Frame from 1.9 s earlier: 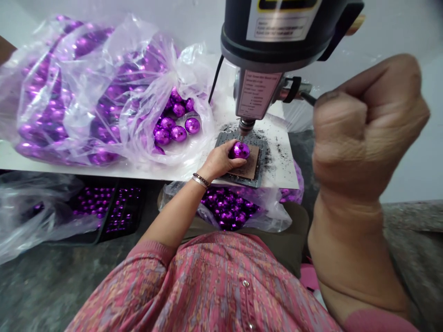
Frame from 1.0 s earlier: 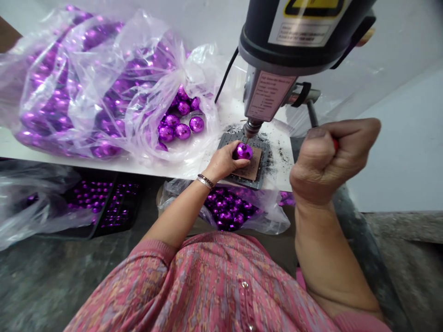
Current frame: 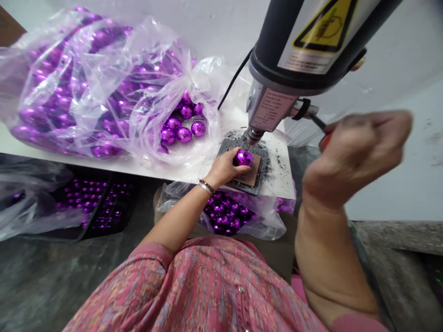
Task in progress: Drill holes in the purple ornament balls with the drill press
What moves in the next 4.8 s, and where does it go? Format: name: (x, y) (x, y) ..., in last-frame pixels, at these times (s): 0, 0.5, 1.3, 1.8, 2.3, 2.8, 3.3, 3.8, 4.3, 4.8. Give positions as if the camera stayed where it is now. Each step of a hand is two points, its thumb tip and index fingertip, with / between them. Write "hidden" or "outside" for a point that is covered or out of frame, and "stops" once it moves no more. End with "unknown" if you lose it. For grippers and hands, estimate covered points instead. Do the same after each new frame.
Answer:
drill press lever with red knob: (323, 129) (352, 87) (341, 94) (339, 95) (330, 98) (338, 100) (339, 102) (342, 102) (327, 118) (317, 129)
shiny purple ornament ball: (184, 136) (184, 136) (173, 127) (195, 136) (225, 160) (237, 155) (243, 159) stops
left hand: (246, 168)/(244, 152) (243, 176)/(242, 156) (179, 136)/(182, 126) (199, 141)/(199, 133) (233, 162)/(228, 154) (239, 161)/(237, 149) (239, 167)/(242, 148) (247, 164)/(242, 149) (247, 167)/(242, 158) (248, 168)/(244, 157)
right hand: (376, 115)/(337, 138) (435, 1)/(379, 60) (412, 20)/(368, 72) (399, 27)/(362, 77) (390, 18)/(351, 74) (381, 25)/(373, 73) (403, 13)/(381, 72) (406, 22)/(391, 75) (353, 97)/(351, 117) (326, 133)/(317, 145)

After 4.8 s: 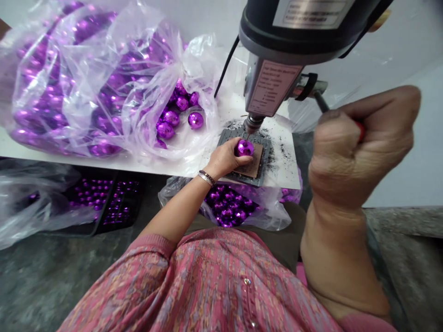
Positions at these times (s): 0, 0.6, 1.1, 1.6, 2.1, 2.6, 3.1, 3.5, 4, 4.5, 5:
drill press lever with red knob: (325, 109) (318, 116) (307, 123) (365, 67) (363, 73) (361, 70) (370, 65) (362, 68) (327, 102) (320, 114) (316, 117)
shiny purple ornament ball: (244, 149) (245, 149) (245, 150) (237, 172) hidden hidden hidden hidden hidden hidden hidden
shiny purple ornament ball: (196, 120) (196, 120) (196, 120) (196, 120) (195, 120) (215, 138) (235, 147) (242, 149) stops
left hand: (249, 159)/(244, 147) (251, 158)/(245, 146) (251, 158)/(246, 145) (241, 184)/(243, 157) (197, 119)/(192, 112) (220, 139)/(219, 134) (240, 154)/(238, 142) (244, 159)/(244, 140) (246, 160)/(245, 145) (245, 160)/(245, 140) (246, 160)/(246, 143)
right hand: (337, 112)/(325, 127) (325, 133)/(313, 138) (306, 146)/(300, 143) outside/(381, 28) outside/(372, 42) outside/(387, 47) unknown

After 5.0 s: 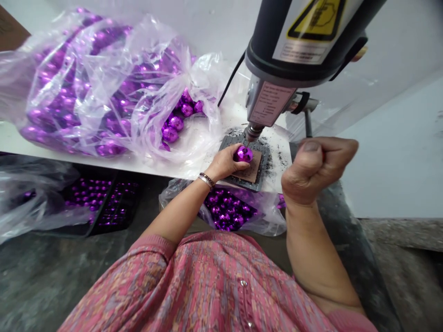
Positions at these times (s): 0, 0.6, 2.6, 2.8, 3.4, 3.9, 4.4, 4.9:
drill press lever with red knob: (309, 129) (300, 134) (344, 91) (344, 88) (347, 87) (348, 89) (345, 89) (330, 107)
shiny purple ornament ball: (164, 148) (164, 148) (216, 154) (223, 156) (235, 153) (242, 155) stops
left hand: (246, 166)/(246, 150) (246, 165)/(245, 150) (214, 149)/(215, 145) (224, 154)/(221, 147) (238, 163)/(236, 146) (238, 166)/(243, 143) (246, 164)/(244, 149) (246, 164)/(244, 151)
right hand: (310, 147)/(298, 150) (296, 150)/(295, 141) outside/(375, 75) outside/(355, 57) outside/(368, 66) outside/(376, 70) (418, 2)/(338, 55) (362, 52)/(364, 100)

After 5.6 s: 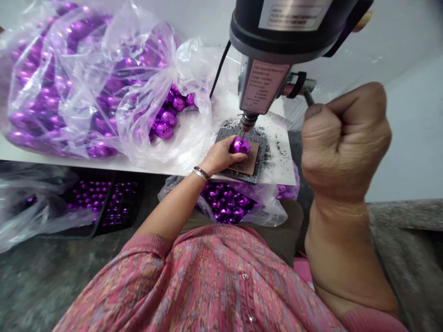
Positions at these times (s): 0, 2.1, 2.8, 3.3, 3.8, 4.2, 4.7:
drill press lever with red knob: (310, 101) hidden (337, 82) (335, 80) (337, 79) (336, 82) (314, 96)
shiny purple ornament ball: (163, 131) (162, 132) (178, 125) (222, 146) (233, 145) (239, 147) (240, 147)
left hand: (242, 157)/(241, 143) (160, 136)/(164, 133) (181, 125)/(180, 113) (226, 145)/(223, 137) (238, 152)/(234, 136) (242, 158)/(240, 139) (244, 157)/(242, 144)

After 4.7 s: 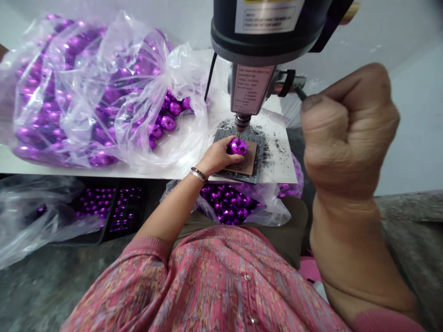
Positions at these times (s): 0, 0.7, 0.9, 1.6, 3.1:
drill press lever with red knob: (302, 95) (298, 108) (297, 110) (293, 116) (322, 78)
left hand: (242, 158)/(239, 145) (242, 158)/(239, 141) (242, 158)/(239, 142) (243, 158)/(239, 143) (173, 143)/(168, 130)
right hand: (317, 93)/(316, 115) (306, 122)/(294, 132) (305, 125)/(292, 132) (290, 133)/(287, 128) outside/(333, 79)

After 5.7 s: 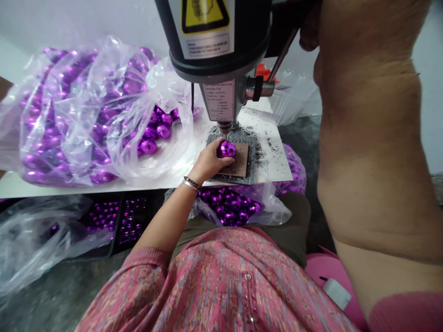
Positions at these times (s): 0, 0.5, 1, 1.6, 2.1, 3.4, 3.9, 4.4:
drill press lever with red knob: hidden hidden hidden (261, 104) (263, 108) hidden hidden (278, 86)
shiny purple ornament ball: (227, 150) (230, 152) (231, 151) (232, 152) (232, 152) (225, 191) hidden hidden
shiny purple ornament ball: (147, 148) (147, 148) (147, 148) (147, 148) (147, 148) (147, 148) (150, 146) (173, 147)
left hand: (232, 161)/(227, 140) (235, 156)/(228, 141) (237, 158)/(230, 148) (237, 158)/(231, 151) (238, 158)/(232, 151) (220, 195)/(221, 168) (155, 144)/(151, 143) (175, 156)/(174, 132)

